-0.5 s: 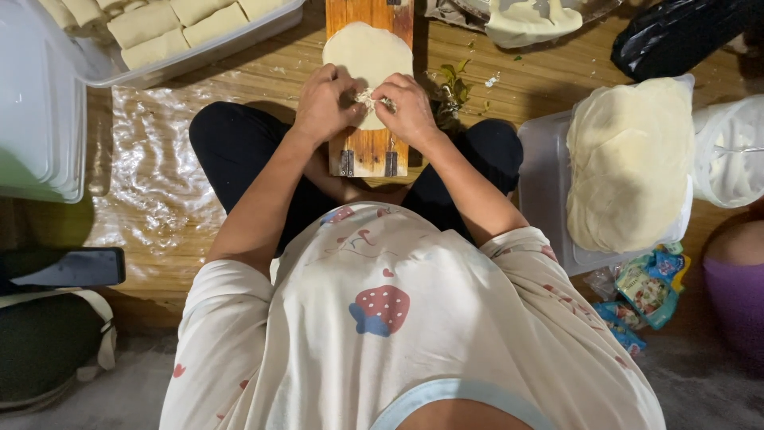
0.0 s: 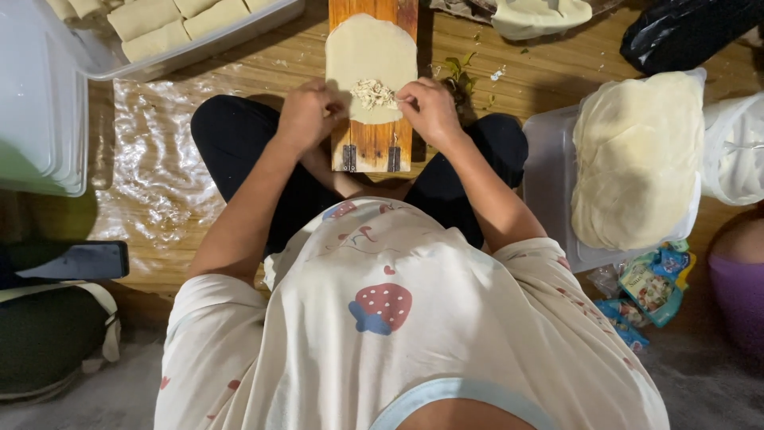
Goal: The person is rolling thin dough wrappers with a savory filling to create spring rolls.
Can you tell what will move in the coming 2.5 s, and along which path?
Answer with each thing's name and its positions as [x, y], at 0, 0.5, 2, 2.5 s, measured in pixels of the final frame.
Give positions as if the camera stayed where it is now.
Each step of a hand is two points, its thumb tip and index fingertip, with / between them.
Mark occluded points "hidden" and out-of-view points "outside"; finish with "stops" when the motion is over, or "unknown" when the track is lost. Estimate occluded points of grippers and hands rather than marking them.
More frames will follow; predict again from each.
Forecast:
left hand: [336, 115]/[341, 106] [346, 119]/[344, 118] [367, 114]/[363, 108] [366, 95]/[366, 91]
right hand: [404, 104]/[401, 100] [390, 102]/[387, 97] [388, 119]/[388, 108] [397, 95]/[394, 93]

